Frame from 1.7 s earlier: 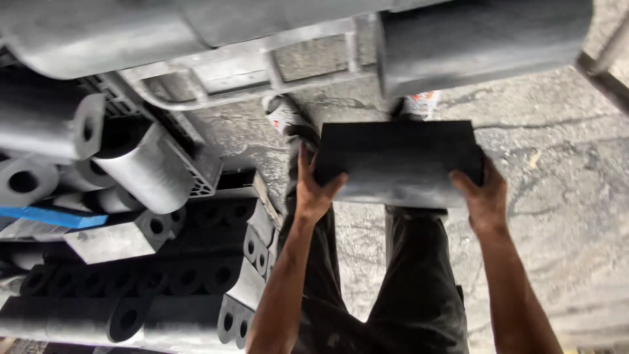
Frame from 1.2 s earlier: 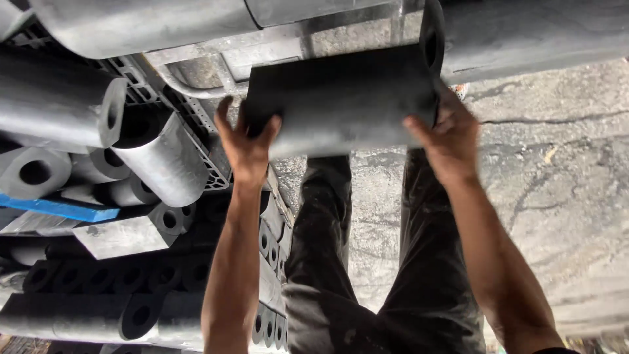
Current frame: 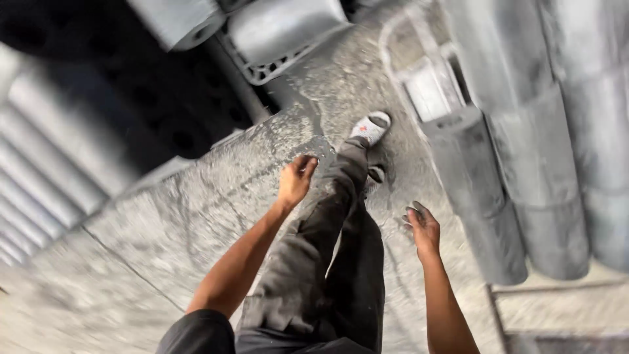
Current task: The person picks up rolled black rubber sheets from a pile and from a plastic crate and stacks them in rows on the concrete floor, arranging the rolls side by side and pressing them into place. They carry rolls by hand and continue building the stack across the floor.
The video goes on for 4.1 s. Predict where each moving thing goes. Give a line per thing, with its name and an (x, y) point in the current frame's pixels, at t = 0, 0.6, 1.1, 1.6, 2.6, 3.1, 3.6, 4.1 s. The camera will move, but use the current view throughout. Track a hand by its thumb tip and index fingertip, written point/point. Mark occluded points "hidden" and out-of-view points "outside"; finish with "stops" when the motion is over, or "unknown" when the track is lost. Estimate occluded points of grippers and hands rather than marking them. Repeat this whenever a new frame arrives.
black rubber roll: hidden hidden hidden hidden (187, 174) (413, 80) (418, 72) (416, 72)
left hand: (315, 161)/(313, 158) (116, 217)/(101, 212) (35, 132)/outside (35, 131)/(5, 127) (113, 134)/(101, 118) (383, 52)/(385, 23) (397, 39)/outside (238, 131)/(269, 120)
right hand: (413, 209)/(415, 201) (333, 169)/(338, 160) outside unknown

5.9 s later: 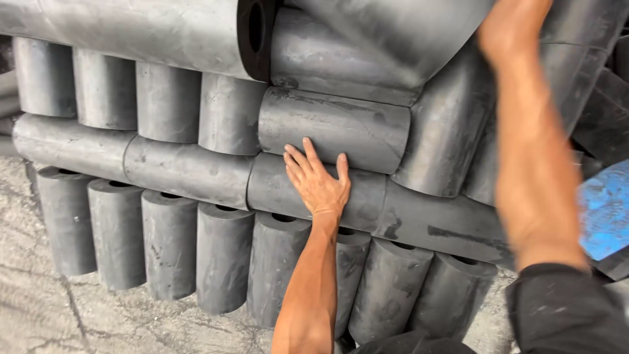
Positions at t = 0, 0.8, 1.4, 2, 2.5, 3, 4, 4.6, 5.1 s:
black rubber roll: (403, 29) (369, 92) (396, 182) (407, 299) (396, 292) (396, 292) (373, 277) (358, 272) (375, 348)
black rubber roll: hidden (502, 120) hidden hidden hidden (519, 250) (508, 303) (496, 294) outside
left hand: (341, 156)/(300, 140) (326, 159)/(305, 144) (314, 169)/(292, 151) (337, 164)/(319, 147) (346, 162)/(323, 144) (345, 157)/(323, 139) (440, 263)/(416, 231) (426, 252)/(396, 225) outside/(385, 315)
right hand: (472, 3)/outside (408, 146)/(402, 130) (428, 234)/(433, 222) outside (461, 150)/(464, 134) (526, 269)/(517, 249) outside/(503, 341) outside/(479, 314) outside

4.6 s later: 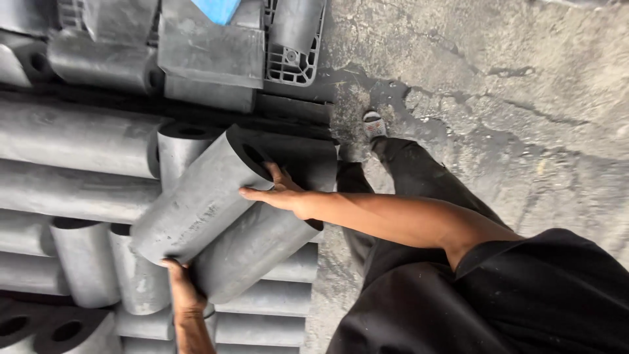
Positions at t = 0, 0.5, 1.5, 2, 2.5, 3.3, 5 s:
black rubber roll: (255, 251) (321, 243) outside outside outside hidden hidden
black rubber roll: (201, 197) (282, 194) outside outside outside hidden hidden
left hand: (163, 261)/(189, 244) (223, 294)/(238, 272) outside outside unknown
right hand: (242, 195)/(270, 162) (337, 173)/(346, 134) outside outside outside (444, 14)/(427, 14) (105, 294)/(66, 287)

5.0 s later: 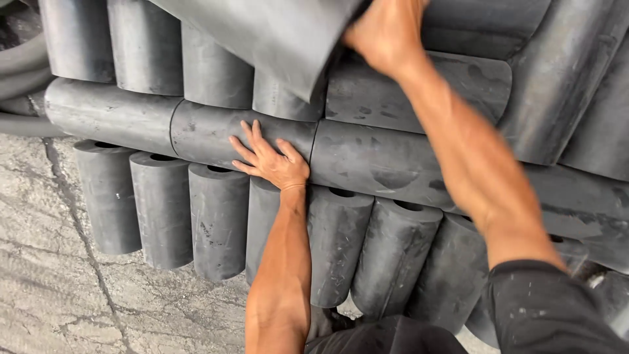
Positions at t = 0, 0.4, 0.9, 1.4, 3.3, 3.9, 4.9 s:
black rubber roll: (270, 34) (297, 97) (268, 67) hidden (347, 261) (328, 229) (366, 295)
black rubber roll: hidden (415, 76) (399, 74) hidden (441, 270) (423, 224) (470, 291)
left hand: (281, 139)/(256, 121) (277, 141)/(250, 124) (276, 134)/(247, 121) (272, 133)/(241, 123) unknown
right hand: (342, 37)/outside (400, 125)/(458, 89) (357, 97)/(442, 73) unknown

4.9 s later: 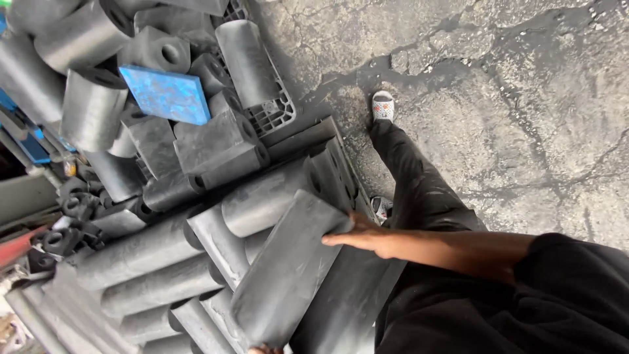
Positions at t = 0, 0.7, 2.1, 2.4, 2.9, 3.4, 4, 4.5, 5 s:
black rubber roll: (349, 300) outside hidden outside hidden hidden hidden hidden hidden
black rubber roll: (287, 270) outside hidden outside hidden hidden hidden hidden hidden
left hand: (250, 336)/(261, 324) outside unknown
right hand: (324, 241)/(339, 210) outside outside outside (327, 88)/(325, 97) (303, 251)/(303, 247) outside unknown

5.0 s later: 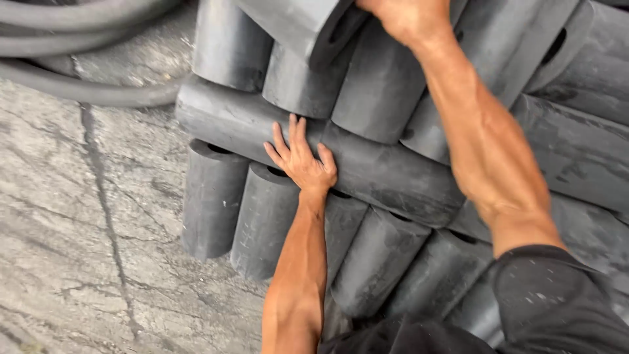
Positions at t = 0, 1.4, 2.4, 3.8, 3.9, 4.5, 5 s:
black rubber roll: hidden hidden outside (451, 342) (455, 349) outside outside
black rubber roll: hidden hidden (526, 299) (539, 313) (544, 320) (554, 344) outside
left hand: (319, 149)/(298, 123) (321, 149)/(299, 125) (330, 125)/(320, 105) (502, 277)/(445, 241) (513, 285)/(456, 251) (541, 326)/(502, 283) outside

